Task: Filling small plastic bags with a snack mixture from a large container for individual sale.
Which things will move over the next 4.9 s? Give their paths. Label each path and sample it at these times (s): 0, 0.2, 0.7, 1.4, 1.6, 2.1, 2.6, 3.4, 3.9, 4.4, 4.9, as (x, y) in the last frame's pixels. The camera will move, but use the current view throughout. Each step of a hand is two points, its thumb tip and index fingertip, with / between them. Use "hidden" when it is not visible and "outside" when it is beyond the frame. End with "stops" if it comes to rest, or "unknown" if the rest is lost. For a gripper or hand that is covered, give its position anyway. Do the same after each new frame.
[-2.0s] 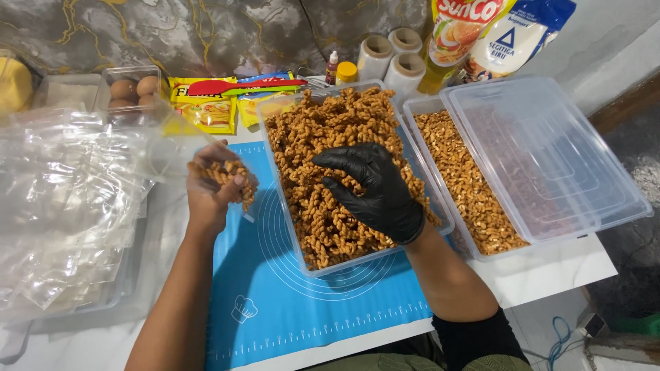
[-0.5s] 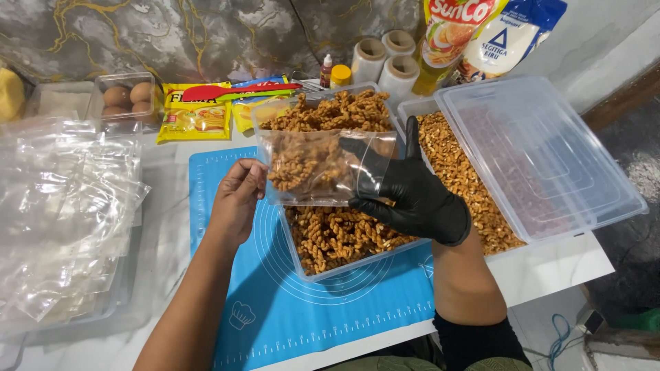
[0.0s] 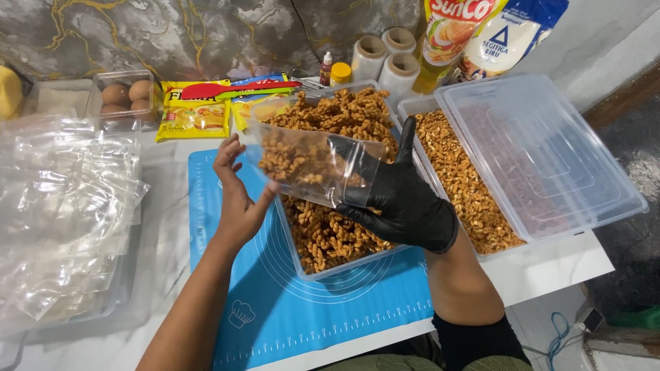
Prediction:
small clear plastic bag with twisted snacks: (315, 165) (304, 172) (277, 184) (246, 180) (252, 181) (271, 181) (283, 190) (291, 205) (289, 211) (296, 219) (308, 225)
twisted brown snack stick: hidden hidden hidden hidden (311, 210) (324, 171) (300, 186) hidden hidden hidden hidden
left hand: (276, 178)/(239, 143) (304, 209)/(250, 143) (281, 195)/(257, 148) (261, 190)/(216, 151) (262, 193)/(217, 150) (273, 194)/(230, 148) (281, 202)/(251, 149) (279, 224)/(274, 168) (281, 250)/(267, 171) (238, 180)/(245, 166) (246, 194)/(260, 179)
right hand: (338, 209)/(327, 203) (324, 215)/(316, 211) (297, 229)/(287, 208) (325, 220)/(312, 205) (323, 222)/(314, 211) (339, 177)/(333, 160) (319, 189)/(307, 179) (308, 217)/(290, 211) (309, 226)/(285, 214) (317, 226)/(283, 212) (328, 247)/(307, 226)

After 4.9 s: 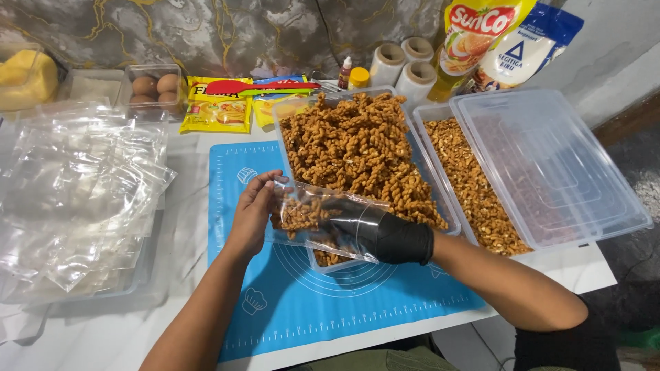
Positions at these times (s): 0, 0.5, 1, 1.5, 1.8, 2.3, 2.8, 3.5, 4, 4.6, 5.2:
left hand: (268, 185)/(281, 173) (271, 190)/(278, 185) (271, 185)/(273, 190) (265, 185)/(273, 198) (258, 182)/(273, 186) (260, 183)/(265, 181) (271, 178)/(266, 177) (273, 183)/(268, 182) (267, 186)/(274, 181) (262, 186)/(267, 183) (296, 207)/(250, 152)
right hand: (342, 241)/(324, 220) (351, 223)/(328, 214) (345, 227)/(326, 208) (335, 231)/(314, 212) (345, 234)/(327, 222) (353, 242)/(342, 227) (347, 250)/(327, 224) (343, 249)/(320, 227) (353, 241)/(334, 220) (334, 223)/(318, 202) (320, 205)/(312, 203)

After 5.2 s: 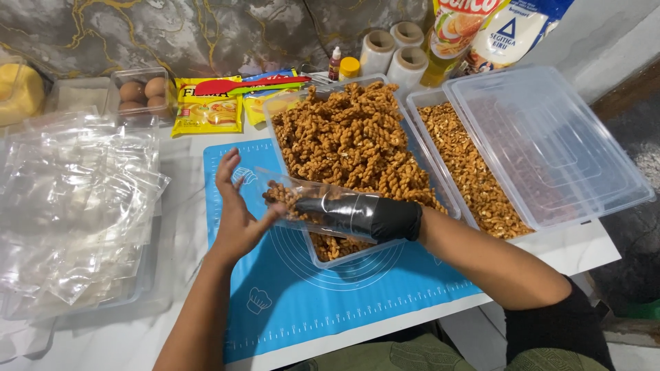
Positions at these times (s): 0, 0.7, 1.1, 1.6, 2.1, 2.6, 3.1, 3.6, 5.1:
small clear plastic bag with twisted snacks: (316, 205) (275, 190) (261, 182) (265, 188) (272, 188) (291, 196) (294, 206) (290, 204) (297, 208)
twisted brown snack stick: hidden hidden hidden (338, 214) (338, 187) (314, 191) (306, 199) hidden hidden
left hand: (288, 206)/(237, 153) (261, 200)/(248, 162) (269, 198)/(241, 160) (276, 201)/(245, 164) (279, 206)/(250, 165) (292, 218)/(273, 169) (291, 237)/(281, 181) stops
right hand: (313, 201)/(305, 200) (304, 200)/(276, 180) (346, 196)/(327, 183) (343, 221)/(329, 201) (353, 176)/(342, 163) (326, 176)/(316, 170) (312, 196)/(317, 192) (320, 211)/(305, 207) (323, 227)/(306, 222)

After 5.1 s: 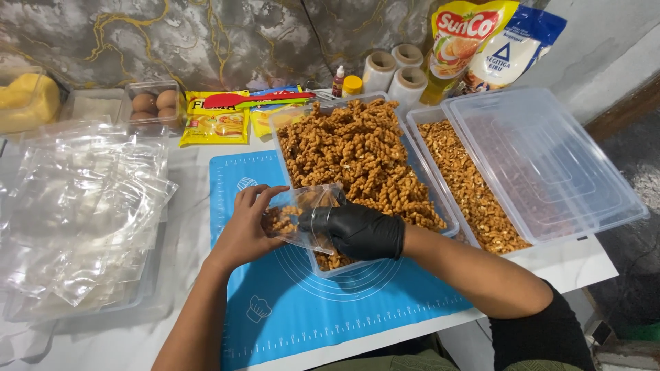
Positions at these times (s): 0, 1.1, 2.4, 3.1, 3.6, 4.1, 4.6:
small clear plastic bag with twisted snacks: (301, 216) (307, 213) (312, 219) (311, 220) (313, 224) (313, 221) (309, 216)
left hand: (292, 241)/(287, 187) (291, 219)/(282, 176) (290, 222)/(285, 179) (289, 236)/(289, 180) (291, 246)/(294, 183) (293, 236)/(290, 179) (285, 218)/(277, 175)
right hand: (326, 236)/(309, 231) (317, 232)/(293, 224) (310, 236)/(283, 223) (313, 236)/(298, 222) (337, 234)/(312, 227) (340, 238)/(316, 233) (323, 240)/(301, 220)

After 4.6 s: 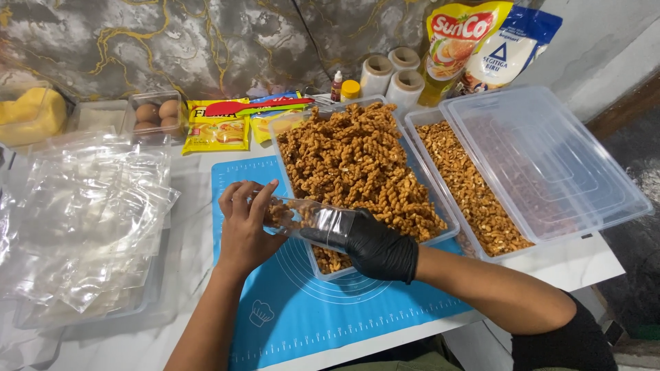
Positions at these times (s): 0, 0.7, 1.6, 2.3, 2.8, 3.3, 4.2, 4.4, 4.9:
small clear plastic bag with twisted snacks: (307, 221) (298, 216) (304, 214) (286, 220) (269, 212) (278, 219) stops
left hand: (285, 223)/(275, 181) (286, 217)/(268, 174) (296, 223)/(280, 189) (232, 191)/(241, 179) (207, 198)/(209, 182) (220, 197)/(223, 181) (216, 197)/(221, 181) (218, 197)/(224, 183) (223, 196)/(229, 181)
right hand: (321, 244)/(299, 224) (324, 238)/(298, 222) (336, 229)/(307, 210) (315, 244)/(291, 236) (318, 249)/(295, 238) (294, 231)/(275, 213) (298, 250)/(281, 225) (295, 251)/(277, 231) (298, 235)/(287, 209)

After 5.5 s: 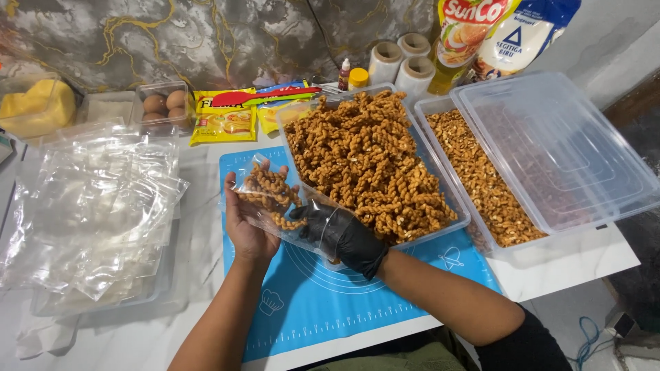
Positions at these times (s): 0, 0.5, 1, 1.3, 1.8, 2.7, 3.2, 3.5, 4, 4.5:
small clear plastic bag with twisted snacks: (287, 205) (287, 204) (294, 207) (290, 209) (291, 211) (268, 179) (302, 204) (296, 204) (281, 192) (288, 196)
left hand: (228, 188)/(234, 173) (230, 190)/(237, 173) (237, 191)/(245, 175) (231, 191)/(239, 176) (239, 191)/(237, 175) (250, 181)/(180, 163) (316, 248)/(291, 171) (301, 238)/(287, 171) (293, 228)/(260, 165) (291, 230)/(273, 172)
right hand: (306, 227)/(293, 203) (306, 229)/(295, 207) (305, 225)/(293, 202) (313, 234)/(298, 212) (306, 246)/(285, 226) (312, 197)/(300, 190) (306, 234)/(299, 221) (312, 235)/(308, 220) (401, 181)/(395, 163) (412, 159)/(401, 149)

